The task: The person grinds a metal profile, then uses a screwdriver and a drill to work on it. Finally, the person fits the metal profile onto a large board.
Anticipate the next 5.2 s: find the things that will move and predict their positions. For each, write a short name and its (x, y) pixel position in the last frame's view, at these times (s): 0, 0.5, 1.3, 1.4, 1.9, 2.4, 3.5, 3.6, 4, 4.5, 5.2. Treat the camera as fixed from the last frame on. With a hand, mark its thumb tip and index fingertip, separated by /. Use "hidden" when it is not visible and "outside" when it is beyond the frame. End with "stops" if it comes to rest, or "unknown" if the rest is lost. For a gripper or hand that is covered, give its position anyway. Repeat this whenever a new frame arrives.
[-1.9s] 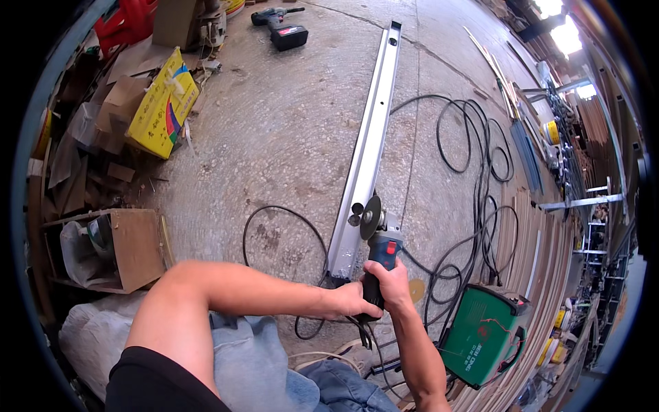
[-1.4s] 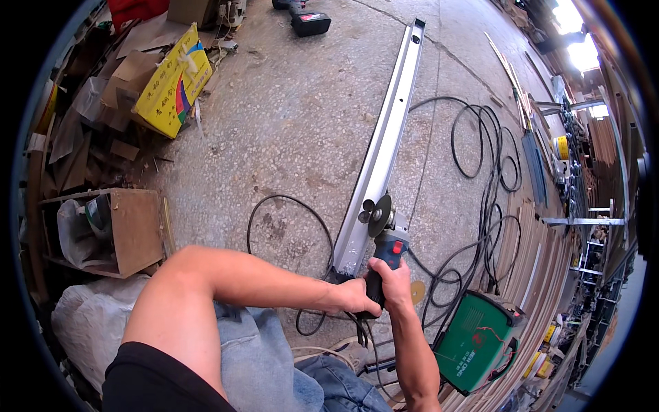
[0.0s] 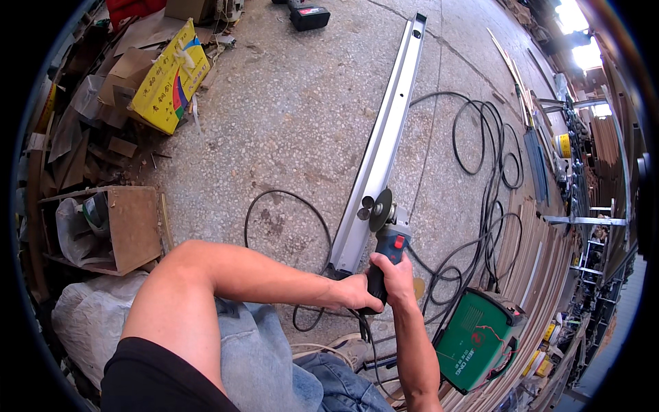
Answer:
blue angle grinder: (389, 245) (387, 246) (389, 250) (397, 247) (388, 249) (380, 248) (380, 233) (365, 229) (320, 232) (324, 225) (322, 225)
left hand: (381, 310)/(379, 296) (338, 223)/(328, 225) (381, 149)/(376, 149) (387, 150)/(375, 149) (343, 226)/(331, 215) (354, 273)/(341, 269) (364, 312)/(372, 266) (341, 305)/(364, 265) (326, 252)/(322, 243) (325, 243)/(323, 238) (322, 242)/(319, 238)
right hand: (375, 255)/(381, 253) (371, 255)/(381, 250) (374, 258)/(382, 254) (382, 256)/(389, 252) (373, 258)/(382, 253) (366, 254)/(375, 249) (366, 267)/(393, 246) (338, 278)/(369, 254) (292, 281)/(336, 256) (295, 273)/(336, 246) (295, 272)/(336, 246)

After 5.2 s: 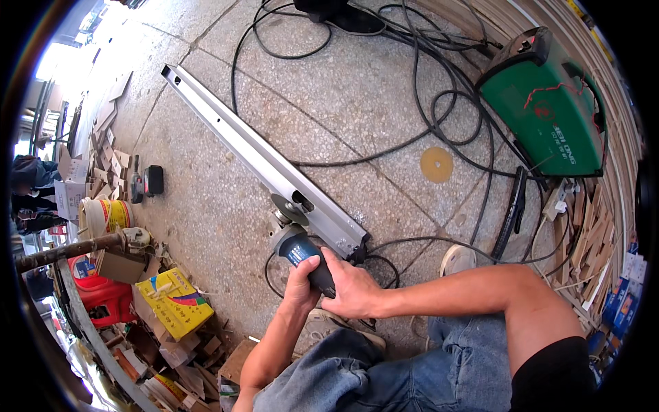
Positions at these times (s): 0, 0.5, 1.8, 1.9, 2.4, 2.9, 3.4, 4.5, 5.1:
blue angle grinder: (300, 250) (300, 249) (303, 250) (303, 249) (302, 245) (301, 243) (303, 242) (297, 235) (292, 226)
left hand: (314, 258)/(320, 249) (315, 257)/(320, 249) (319, 258)/(324, 251) (319, 258)/(324, 251) (316, 254)/(323, 246) (316, 252)/(322, 246) (319, 250)/(322, 243) (311, 241)/(318, 234) (304, 231)/(312, 229)
right hand: (323, 297)/(327, 245) (324, 297)/(328, 245) (328, 297)/(330, 245) (327, 298)/(330, 245) (326, 294)/(329, 241) (326, 292)/(330, 239) (327, 290)/(330, 239) (323, 279)/(323, 225) (318, 273)/(321, 222)

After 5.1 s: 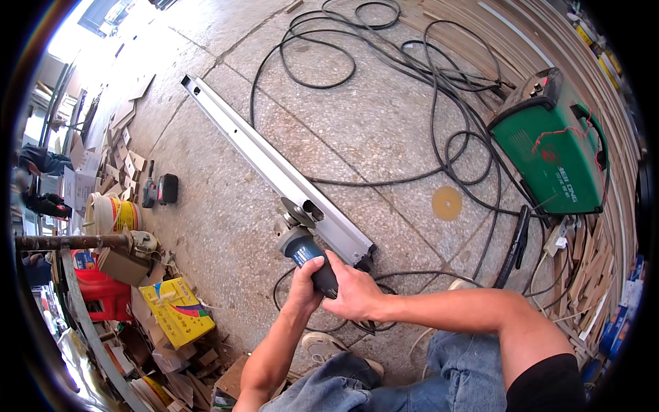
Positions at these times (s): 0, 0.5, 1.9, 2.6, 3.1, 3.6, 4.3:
blue angle grinder: (305, 252) (303, 252) (304, 251) (302, 255) (298, 270) (324, 235) (340, 208)
left hand: (317, 258)/(324, 256) (315, 259)/(321, 256) (317, 258)/(321, 256) (316, 263)/(321, 256) (318, 276)/(319, 271) (350, 252)/(348, 246) (358, 246)/(339, 242)
right hand: (327, 299)/(334, 251) (326, 299)/(332, 249) (327, 297)/(331, 248) (327, 301)/(329, 251) (328, 310)/(326, 266) (348, 288)/(351, 252) (368, 258)/(363, 225)

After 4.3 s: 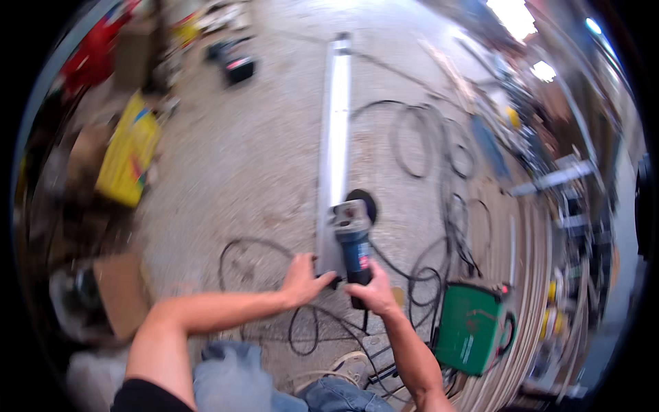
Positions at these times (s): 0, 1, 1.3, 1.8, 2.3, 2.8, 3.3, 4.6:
blue angle grinder: (354, 242) (373, 239) (383, 240) (427, 293) outside outside outside hidden
left hand: (332, 274)/(314, 258) (382, 267)/(357, 225) (390, 270)/(379, 243) (417, 324)/(415, 301) (314, 248)/(333, 227) (248, 327)/(268, 307) (326, 254)/(298, 241) (404, 97)/(401, 87)
right hand: (343, 289)/(353, 266) (344, 277)/(356, 254) (352, 278)/(366, 257) (395, 340)/(410, 311) outside outside outside (439, 164)/(440, 165)

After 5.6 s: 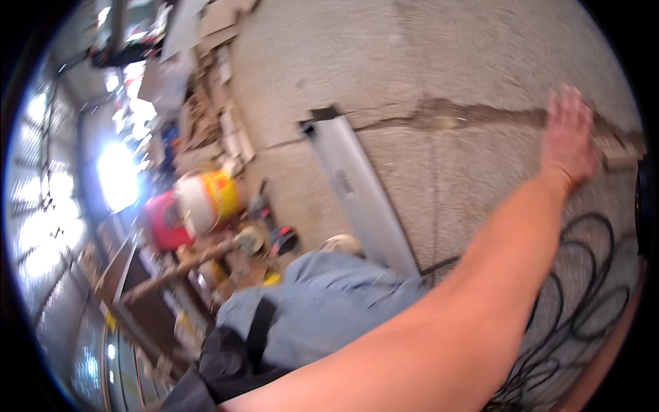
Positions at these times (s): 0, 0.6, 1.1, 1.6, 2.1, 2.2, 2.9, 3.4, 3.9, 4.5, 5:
long silver metal profile: (381, 232) (381, 232) (381, 232) (447, 227) (454, 236) (453, 236) (455, 236) (450, 233) (446, 221) (445, 232) (443, 232)
green-handled long screwdriver: hidden outside (391, 356) (359, 284) (373, 292) (373, 293) (366, 288) (356, 286) (361, 271) (365, 290) (367, 282)
left hand: (591, 148)/(584, 109) (399, 397)/(432, 389) (353, 326)/(362, 326) (401, 301)/(412, 299) (408, 304)/(417, 304) (408, 305)/(418, 304) (407, 305)/(420, 304) (408, 301)/(421, 301) (405, 305)/(418, 302) (405, 303)/(417, 302) (401, 306)/(412, 304)

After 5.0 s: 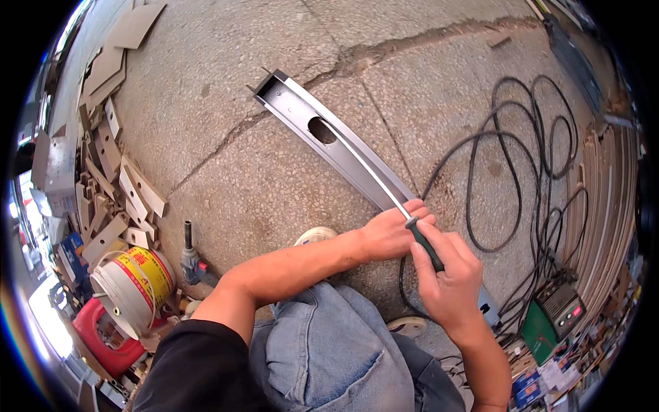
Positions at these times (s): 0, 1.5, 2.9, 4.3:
green-handled long screwdriver: (397, 204) (533, 303) (512, 318) (528, 292)
left hand: (422, 243)/(431, 232) (426, 232)/(445, 211) (428, 225)/(444, 206) (428, 231)/(446, 212)
right hand: (410, 244)/(413, 218) (545, 336)/(549, 320) (508, 348)/(516, 336) (517, 344)/(527, 333)

